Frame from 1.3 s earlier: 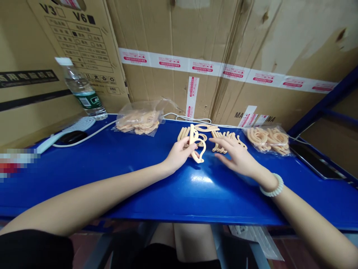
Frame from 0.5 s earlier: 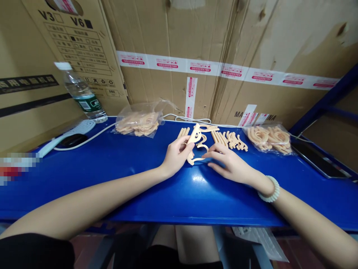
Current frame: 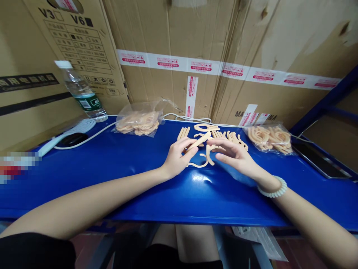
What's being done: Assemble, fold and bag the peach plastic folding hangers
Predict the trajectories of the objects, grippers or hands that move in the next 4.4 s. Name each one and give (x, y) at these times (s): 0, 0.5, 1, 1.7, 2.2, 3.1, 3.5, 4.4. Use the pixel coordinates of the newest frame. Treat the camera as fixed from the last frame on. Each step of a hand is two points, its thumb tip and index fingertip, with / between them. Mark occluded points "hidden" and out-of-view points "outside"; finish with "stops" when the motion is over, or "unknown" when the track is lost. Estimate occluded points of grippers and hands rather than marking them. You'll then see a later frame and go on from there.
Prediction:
peach plastic folding hanger: (197, 145) (199, 145) (200, 153) (201, 154) (192, 160) (191, 158) (193, 155) (192, 154)
small peach hanger clip: (209, 155) (215, 146) (218, 164) (220, 170) (207, 158) (241, 130) (237, 141) (232, 139)
left hand: (197, 147)/(202, 145) (196, 148)/(202, 141) (196, 154)/(202, 149) (198, 155)/(195, 158) (197, 153)/(195, 154) (195, 142)/(195, 143) (196, 142)/(192, 143) (198, 141)/(192, 141)
right hand: (215, 156)/(208, 143) (215, 148)/(210, 145) (209, 154)/(205, 162) (206, 157)/(209, 168) (207, 160)/(210, 168) (240, 131)/(237, 132) (244, 142)/(232, 140) (201, 174)/(197, 165)

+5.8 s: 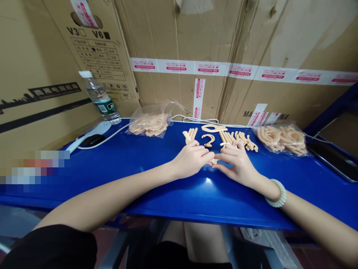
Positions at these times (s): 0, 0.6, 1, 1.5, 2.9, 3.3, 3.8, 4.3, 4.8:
peach plastic folding hanger: (193, 143) (179, 125) (188, 137) stops
peach plastic folding hanger: (214, 129) (214, 129) (214, 129) (214, 129) (214, 129) (214, 129) (214, 129) (214, 123) (217, 121)
peach plastic hanger hook: (223, 149) (225, 150) (225, 150) (207, 140) (209, 138) stops
left hand: (214, 160)/(207, 162) (188, 136)/(190, 139) (188, 146)/(186, 143) (190, 148)/(187, 146) (202, 158)/(202, 142) (201, 157)/(201, 141) (210, 170)/(209, 169) (210, 169)/(208, 168) (205, 155)/(210, 152)
right hand: (213, 164)/(213, 161) (218, 153)/(218, 150) (219, 152)/(218, 149) (209, 146)/(206, 145) (243, 147)/(238, 145) (242, 140)/(240, 137) (221, 130)/(219, 126) (215, 128)/(217, 125) (224, 124)/(226, 125)

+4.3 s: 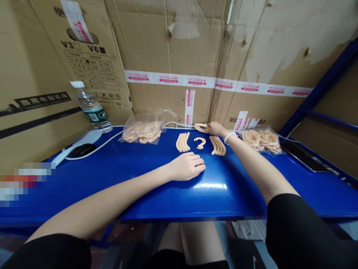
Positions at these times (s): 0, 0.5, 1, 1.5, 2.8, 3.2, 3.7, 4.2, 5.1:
peach plastic folding hanger: (204, 128) (207, 127) (209, 156) (205, 151) (198, 170) (195, 171) (195, 173) (195, 173) (193, 163)
small peach hanger clip: hidden hidden hidden hidden (219, 150) (219, 151) (222, 160) (223, 162) (238, 137)
left hand: (202, 170)/(200, 169) (197, 157)/(202, 154) (202, 158)/(201, 149) (197, 149)/(195, 151) (209, 165)/(205, 164) (205, 162)/(201, 170) (204, 162)/(198, 171) (205, 162)/(200, 172) (198, 152)/(202, 153)
right hand: (205, 133)/(207, 130) (213, 129)/(214, 130) (209, 150)/(211, 147) (213, 153)/(216, 153) (208, 161)/(208, 161) (208, 162)/(206, 163) (210, 163)/(207, 166) (211, 160)/(209, 166) (241, 137)/(236, 137)

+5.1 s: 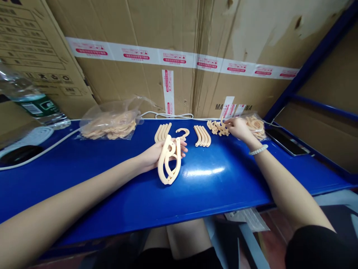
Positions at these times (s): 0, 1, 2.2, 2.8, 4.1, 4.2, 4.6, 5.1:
peach plastic folding hanger: (169, 160) (175, 158) (176, 150) (176, 149) (172, 149) stops
curved peach hanger arm: hidden hidden (194, 135) (208, 137) stops
small peach hanger clip: (225, 124) (217, 126) hidden hidden hidden hidden hidden hidden
left hand: (179, 144)/(184, 146) (179, 145)/(184, 141) (180, 142)/(183, 143) (176, 138)/(179, 146) (173, 138)/(175, 144) (173, 138)/(175, 144) (174, 137)/(171, 146) (172, 141)/(174, 144)
right hand: (228, 125)/(224, 124) (194, 152)/(188, 145) (183, 156)/(184, 157) (187, 154)/(189, 153) (213, 137)/(209, 140) (213, 138)/(209, 141) (216, 140)/(210, 142) (212, 140)/(210, 141)

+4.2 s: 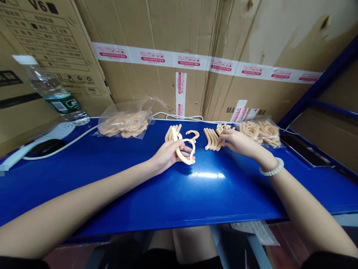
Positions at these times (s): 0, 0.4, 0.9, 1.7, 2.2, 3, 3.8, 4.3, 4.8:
peach plastic folding hanger: (182, 152) (182, 152) (181, 151) (186, 147) (188, 146) (190, 151) (191, 154) (185, 158) (175, 154)
small peach hanger clip: hidden hidden hidden hidden (192, 152) (205, 149) (208, 163) (196, 156) (225, 129)
left hand: (183, 140)/(185, 146) (184, 139)/(182, 148) (183, 143)/(184, 146) (191, 143)/(192, 145) (192, 146)/(194, 149) (190, 152)/(194, 146) (192, 155)/(183, 157) (191, 153)/(185, 157) (184, 141)/(186, 145)
right hand: (223, 143)/(218, 145) (227, 144)/(220, 146) (222, 144)/(220, 146) (201, 159)/(193, 153) (204, 152)/(196, 143) (201, 150)/(201, 155) (196, 155)/(200, 163) (196, 157)/(203, 165) (224, 122)/(221, 127)

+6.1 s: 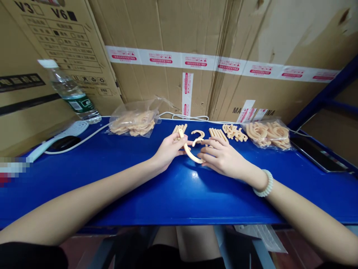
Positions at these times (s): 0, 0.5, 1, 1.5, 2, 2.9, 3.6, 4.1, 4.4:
peach plastic folding hanger: (188, 149) (189, 136) (184, 142) (179, 133) (175, 134) (170, 135) hidden hidden hidden
peach plastic hanger hook: hidden hidden (211, 146) (214, 148) (214, 143) (198, 134) stops
left hand: (188, 136)/(187, 138) (199, 157)/(204, 151) (200, 156)/(195, 160) (190, 145)/(191, 150) unknown
right hand: (201, 162)/(199, 158) (203, 158)/(205, 154) (199, 166)/(202, 160) (206, 153)/(205, 150) (209, 145)/(208, 143) (265, 116)/(264, 113) unknown

